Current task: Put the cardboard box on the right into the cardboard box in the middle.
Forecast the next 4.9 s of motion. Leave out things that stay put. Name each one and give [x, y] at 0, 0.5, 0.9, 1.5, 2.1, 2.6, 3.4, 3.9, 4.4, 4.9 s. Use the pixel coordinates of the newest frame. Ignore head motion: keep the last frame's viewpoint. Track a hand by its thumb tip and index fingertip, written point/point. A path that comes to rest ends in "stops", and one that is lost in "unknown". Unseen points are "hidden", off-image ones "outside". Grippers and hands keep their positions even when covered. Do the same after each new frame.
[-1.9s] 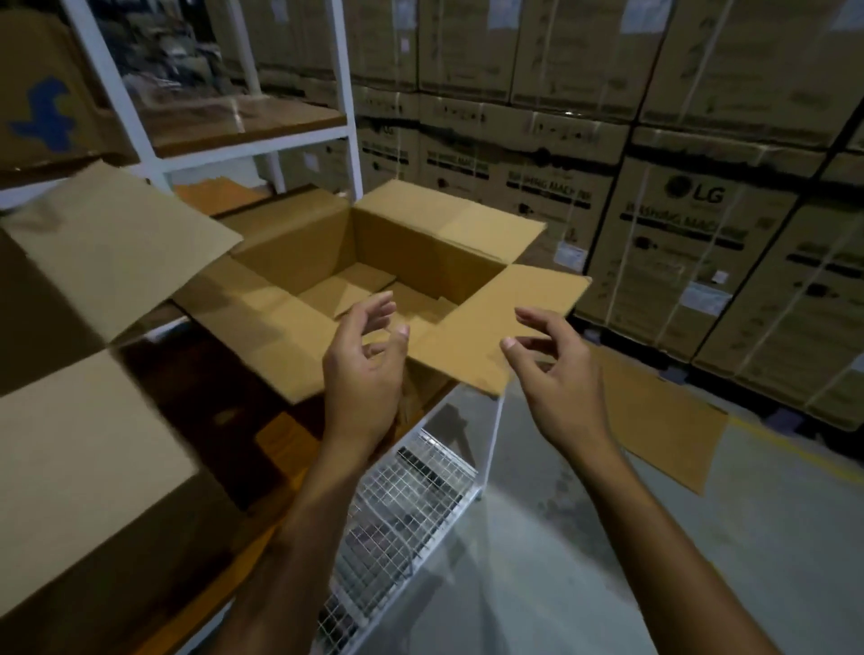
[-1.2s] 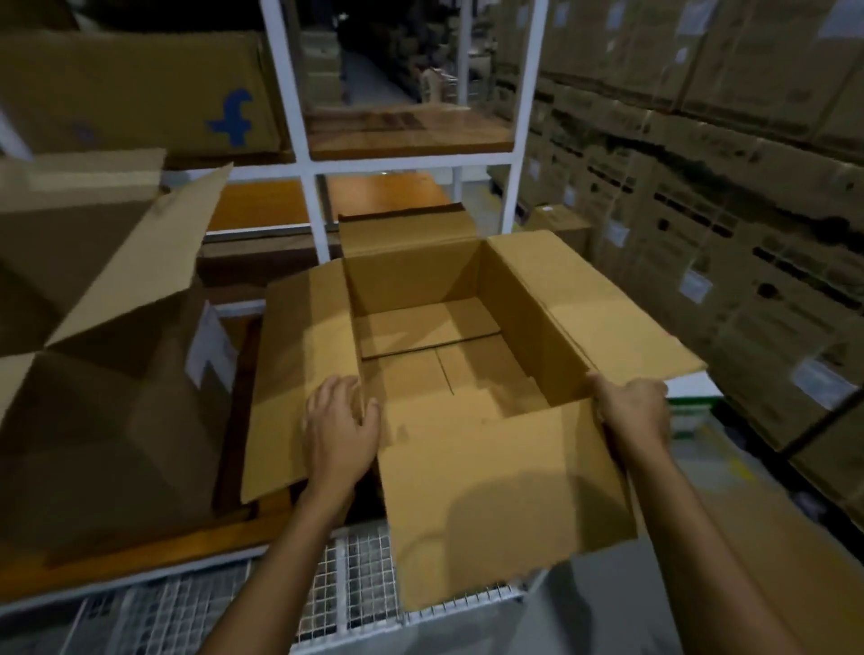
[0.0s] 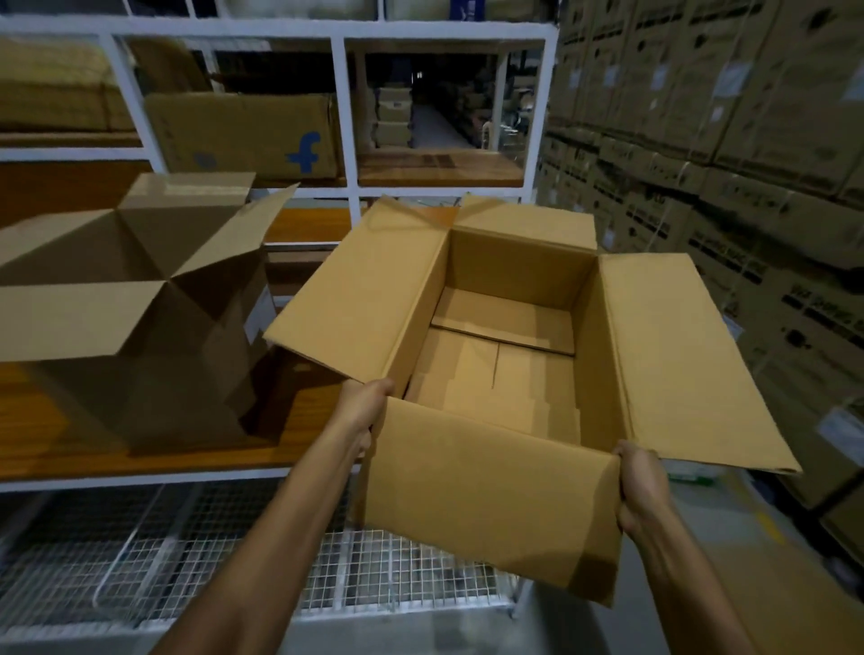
wide tan cardboard box: [499, 371] [546, 238] [405, 119] outside outside outside outside outside outside outside
left hand: [393, 387]/[389, 394] [394, 280]/[393, 296] [196, 232]/[197, 245] outside unknown
right hand: [614, 452]/[620, 458] [685, 345]/[684, 361] [569, 253]/[574, 270] [98, 191]/[79, 213] outside outside outside outside outside outside

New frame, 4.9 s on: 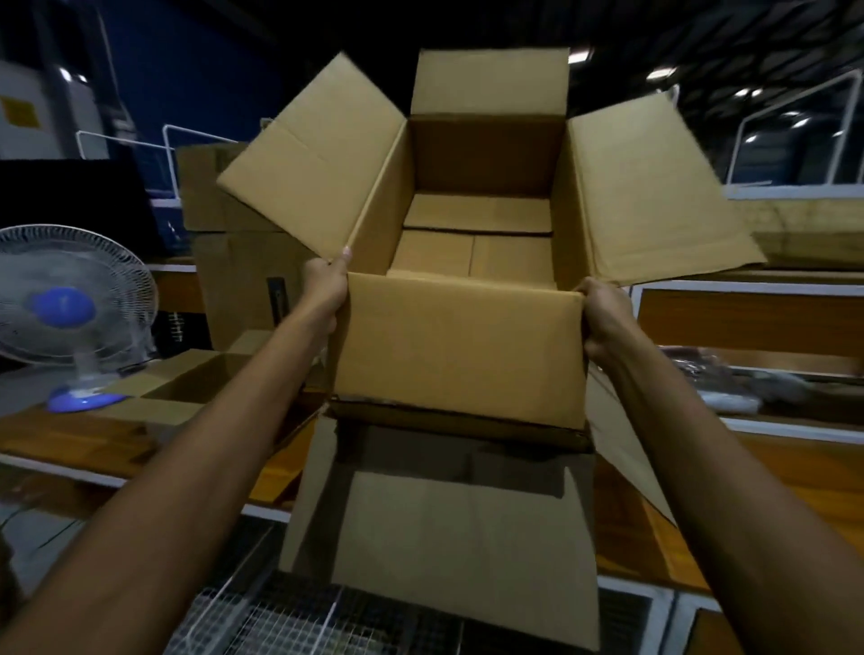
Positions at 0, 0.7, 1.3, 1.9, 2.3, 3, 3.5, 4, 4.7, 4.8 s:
wide tan cardboard box: [475, 257] [470, 355] [468, 360] [444, 357] [454, 369] [469, 391] [468, 414] [468, 433] [407, 383] [407, 383]
left hand: [347, 245]/[353, 269] [369, 343]/[369, 359] [378, 369]/[367, 364] [386, 387]/[391, 392] [406, 382]/[397, 401] [450, 384]/[443, 371] unknown
right hand: [577, 292]/[579, 296] [563, 379]/[564, 382] [548, 380]/[558, 381] [491, 391]/[507, 391] [493, 387]/[518, 402] [491, 383]/[501, 376] unknown

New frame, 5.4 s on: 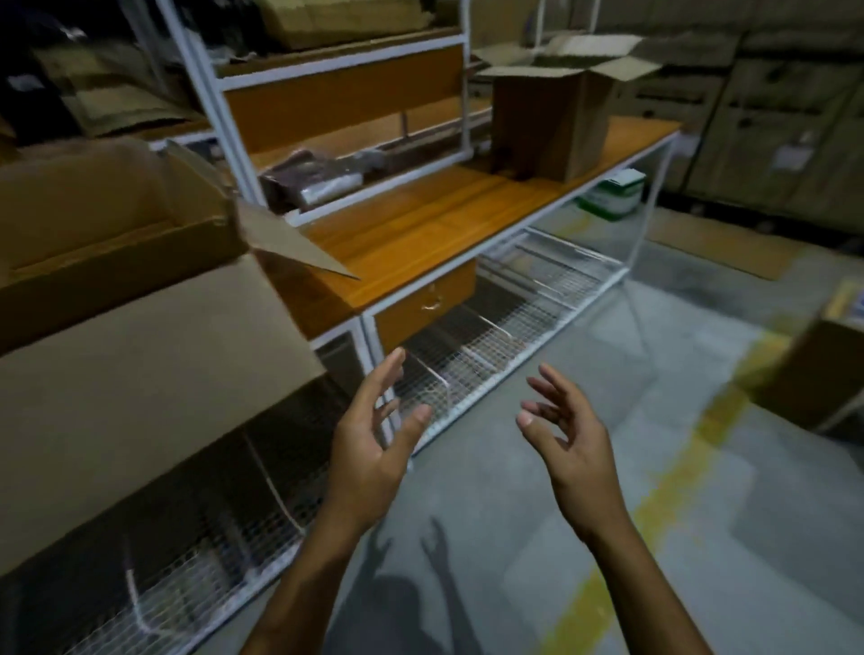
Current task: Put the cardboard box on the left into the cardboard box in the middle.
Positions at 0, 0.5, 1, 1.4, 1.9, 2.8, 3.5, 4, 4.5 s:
tall brown cardboard box: [556, 108] [556, 108] [556, 108] [556, 108] [556, 108] [558, 106] hidden hidden [444, 28]
left hand: [426, 402]/[403, 346] [624, 330]/[590, 296] [618, 181]/[602, 166] [624, 113]/[613, 98] [616, 33]/[609, 26] [558, 67]/[556, 66] unknown
right hand: [523, 412]/[539, 363] [695, 356]/[705, 325] [668, 200]/[676, 188] [663, 132]/[676, 114] [663, 48]/[668, 33] [617, 58]/[607, 79] unknown

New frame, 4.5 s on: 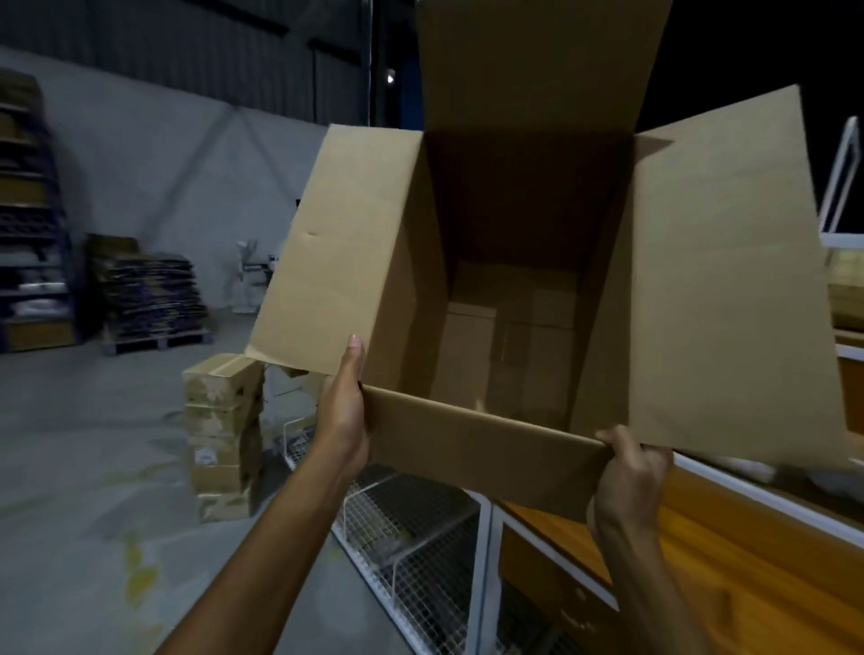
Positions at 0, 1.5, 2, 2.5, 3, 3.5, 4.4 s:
tall brown cardboard box: [506, 317] [433, 291] [439, 312] [444, 332] [456, 340] [457, 345] [449, 342]
left hand: [354, 333]/[372, 341] [367, 271]/[365, 276] unknown
right hand: [608, 427]/[615, 431] [421, 282]/[416, 281] unknown

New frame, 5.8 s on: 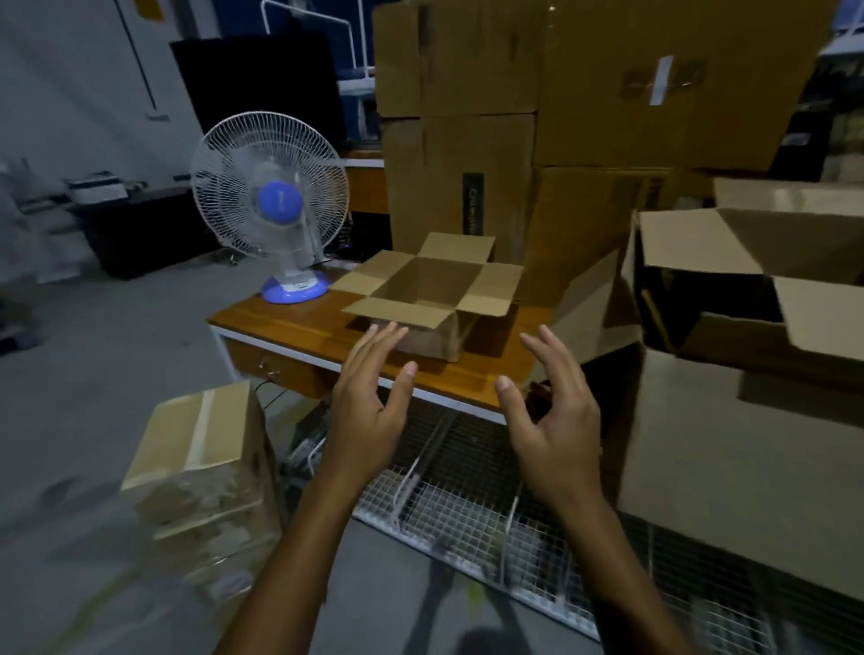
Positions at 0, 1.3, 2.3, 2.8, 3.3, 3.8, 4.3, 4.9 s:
small cardboard box: [429, 297] [429, 295] [420, 291] [464, 183] [712, 45] outside outside outside
left hand: [411, 362]/[408, 326] [400, 290]/[382, 280] [368, 307]/[350, 303] [382, 219]/[344, 200] [563, 126]/[503, 87] [780, 113]/[734, 74] outside/[852, 94] [823, 220]/[786, 219]
right hand: [501, 376]/[520, 332] [451, 297]/[474, 286] [446, 326]/[435, 336] [516, 250]/[494, 282] outside/[847, 184] outside outside outside

